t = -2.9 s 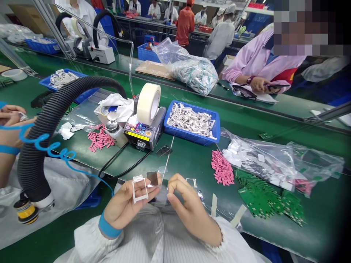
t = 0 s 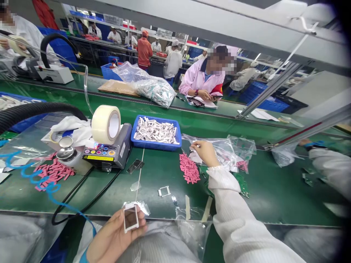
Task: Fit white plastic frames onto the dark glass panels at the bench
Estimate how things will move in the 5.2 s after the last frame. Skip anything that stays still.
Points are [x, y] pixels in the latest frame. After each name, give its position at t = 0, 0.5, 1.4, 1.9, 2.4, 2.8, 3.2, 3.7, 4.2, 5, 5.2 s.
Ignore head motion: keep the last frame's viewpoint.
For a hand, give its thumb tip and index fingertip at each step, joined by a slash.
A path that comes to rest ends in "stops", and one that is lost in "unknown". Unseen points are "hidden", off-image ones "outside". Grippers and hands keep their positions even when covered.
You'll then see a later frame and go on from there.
white plastic frame: [131, 218] [133, 219] [98, 220] [119, 210] [123, 204] [127, 199] [127, 199] [125, 209] [119, 211] [112, 211] [104, 218]
dark glass panel: [131, 217] [133, 219] [98, 220] [119, 210] hidden hidden hidden hidden hidden hidden hidden
white square backing sheet: [193, 147] [144, 201] [114, 203] [137, 191] [124, 201] [127, 198] [126, 197] [124, 208] [119, 210] [112, 210] hidden
pink rubber strip: hidden hidden hidden hidden hidden hidden [185, 171] [135, 208] [124, 218] [121, 210] hidden
left hand: [125, 209]/[137, 206] [124, 217]/[142, 202] [90, 214]/[107, 208] [109, 217]/[124, 196] [120, 208]/[127, 193] [125, 199]/[131, 190] [123, 196]/[131, 189] [117, 206]/[129, 195] [111, 209]/[124, 196] [109, 216]/[107, 190] [108, 233]/[121, 216]
right hand: [192, 144]/[193, 147] [144, 191]/[140, 192] [130, 206]/[127, 195] [138, 191]/[129, 186] [127, 205]/[119, 201] [150, 188]/[150, 179] [187, 169]/[187, 171] [144, 201]/[137, 209] [135, 202]/[130, 212] [118, 216]/[117, 208] [118, 223]/[117, 218]

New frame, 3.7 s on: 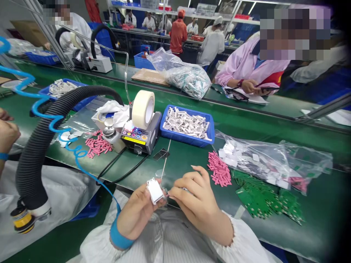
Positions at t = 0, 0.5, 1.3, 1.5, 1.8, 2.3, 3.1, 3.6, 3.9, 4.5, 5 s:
white plastic frame: [155, 191] [151, 192] [145, 190] [137, 193] [126, 198] [55, 214] [136, 189] [141, 190] [140, 186] [157, 199] [170, 199]
dark glass panel: hidden hidden hidden hidden hidden [55, 215] [136, 190] [141, 190] [140, 186] hidden hidden
white square backing sheet: [155, 191] [151, 191] [145, 189] hidden hidden hidden hidden hidden hidden hidden [170, 198]
pink rubber strip: [167, 194] [156, 199] [153, 192] hidden hidden hidden hidden hidden hidden hidden [171, 208]
left hand: [149, 187]/[159, 180] [145, 188]/[155, 180] [142, 193]/[141, 171] [140, 207]/[153, 196] [123, 206]/[125, 194] [54, 218]/[54, 204] [133, 190]/[139, 180] [139, 190]/[142, 179] [138, 187]/[139, 177] [156, 196]/[160, 194] [170, 194]/[177, 187]
right hand: [176, 190]/[169, 196] [168, 189]/[162, 196] [150, 196]/[149, 189] [149, 202]/[148, 197] [129, 189]/[132, 179] [139, 146]/[140, 152] [137, 199]/[138, 205] [148, 181]/[147, 187] [144, 187]/[150, 167] [154, 200]/[155, 197] [239, 193]/[234, 183]

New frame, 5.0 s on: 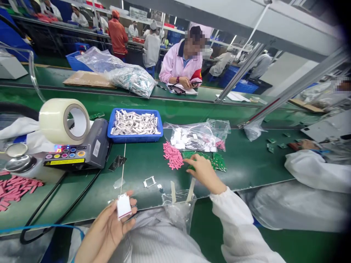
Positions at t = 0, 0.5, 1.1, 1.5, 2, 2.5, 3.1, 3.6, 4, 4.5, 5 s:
white plastic frame: [124, 207] [123, 203] [90, 217] hidden hidden hidden hidden hidden hidden hidden hidden
green circuit board: [190, 159] [150, 166] [37, 213] [56, 200] [162, 111] [144, 124] [144, 124] [144, 124] [144, 124] hidden hidden
white plastic frame: [149, 182] [149, 182] [149, 182] [149, 182] [149, 182] [149, 182] [108, 207] outside outside outside outside
dark glass panel: [116, 164] [116, 164] [116, 164] [116, 164] [116, 164] [116, 164] [116, 164] [79, 193] [17, 240] outside [44, 256]
left hand: [123, 202]/[130, 191] [116, 198]/[127, 188] [88, 207]/[98, 191] [99, 197]/[101, 177] [91, 204]/[97, 196] [86, 211]/[91, 206] [96, 211]/[101, 201] [33, 258]/[40, 249] outside outside outside
right hand: [186, 169]/[182, 162] [167, 166]/[168, 168] [104, 219]/[90, 218] [107, 202]/[103, 200] [163, 113]/[165, 111] [154, 146]/[153, 140] [103, 220]/[97, 211] [110, 166]/[110, 166] [21, 251]/[12, 247] outside outside/[39, 236]

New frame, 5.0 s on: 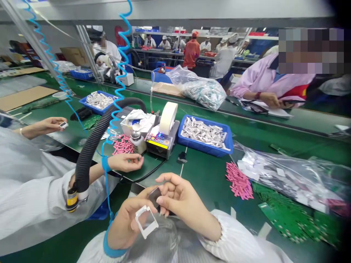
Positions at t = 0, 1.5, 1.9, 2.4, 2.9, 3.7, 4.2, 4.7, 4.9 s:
white plastic frame: [146, 221] [168, 217] [161, 199] [169, 206] [157, 212] [171, 219] [168, 200] [173, 205] [168, 198]
dark glass panel: [156, 198] [173, 196] [166, 186] [171, 188] [174, 205] [174, 196] [168, 183] [178, 181] [176, 181]
left hand: [135, 221]/[153, 211] [169, 220]/[169, 208] [155, 195]/[166, 193] [164, 201]/[172, 199] [148, 201]/[165, 211] [174, 221]/[182, 211] [166, 200]/[174, 191] [173, 206]/[177, 196] [169, 195]/[173, 188]
right hand: [155, 199]/[156, 184] [179, 187]/[178, 194] [180, 194]/[180, 202] [173, 193]/[168, 186] [178, 223]/[175, 195] [179, 187]/[177, 192] [184, 195]/[184, 201] [179, 192]/[176, 185] [192, 187]/[190, 178]

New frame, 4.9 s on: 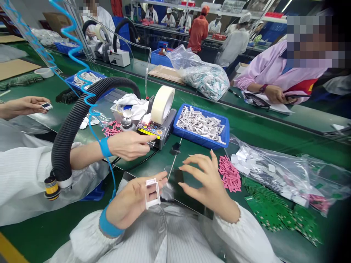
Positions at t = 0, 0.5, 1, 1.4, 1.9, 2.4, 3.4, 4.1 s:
white plastic frame: [152, 193] [172, 217] [166, 205] [176, 201] [173, 194] [173, 200] [152, 197] [161, 181]
dark glass panel: [163, 175] [173, 214] [170, 204] [176, 200] [173, 193] [173, 200] [152, 197] hidden
white square backing sheet: hidden hidden hidden hidden [238, 151] [183, 190] [162, 179] [161, 179]
left hand: [154, 190]/[159, 182] [181, 201]/[188, 222] [168, 192]/[172, 195] [175, 187]/[182, 193] [168, 182]/[177, 189] [166, 190]/[181, 192] [143, 191]/[161, 192] [155, 182]/[161, 172]
right hand: [181, 181]/[180, 171] [181, 214]/[167, 209] [178, 249]/[165, 203] [224, 152]/[228, 149] [239, 146]/[240, 147] [178, 182]/[172, 183] [173, 176]/[166, 183] [166, 187]/[160, 182]

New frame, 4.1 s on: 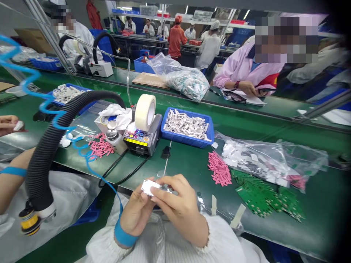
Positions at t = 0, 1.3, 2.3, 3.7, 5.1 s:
white plastic frame: [149, 189] [154, 189] [152, 194] hidden [141, 185]
pink rubber strip: hidden [212, 178] [157, 203] hidden hidden
left hand: [144, 191]/[150, 180] [147, 183]/[154, 180] [147, 191]/[157, 185] unknown
right hand: [154, 194]/[148, 190] [214, 178]/[213, 179] [158, 194]/[157, 199] [141, 151]/[142, 154] [147, 178]/[147, 181]

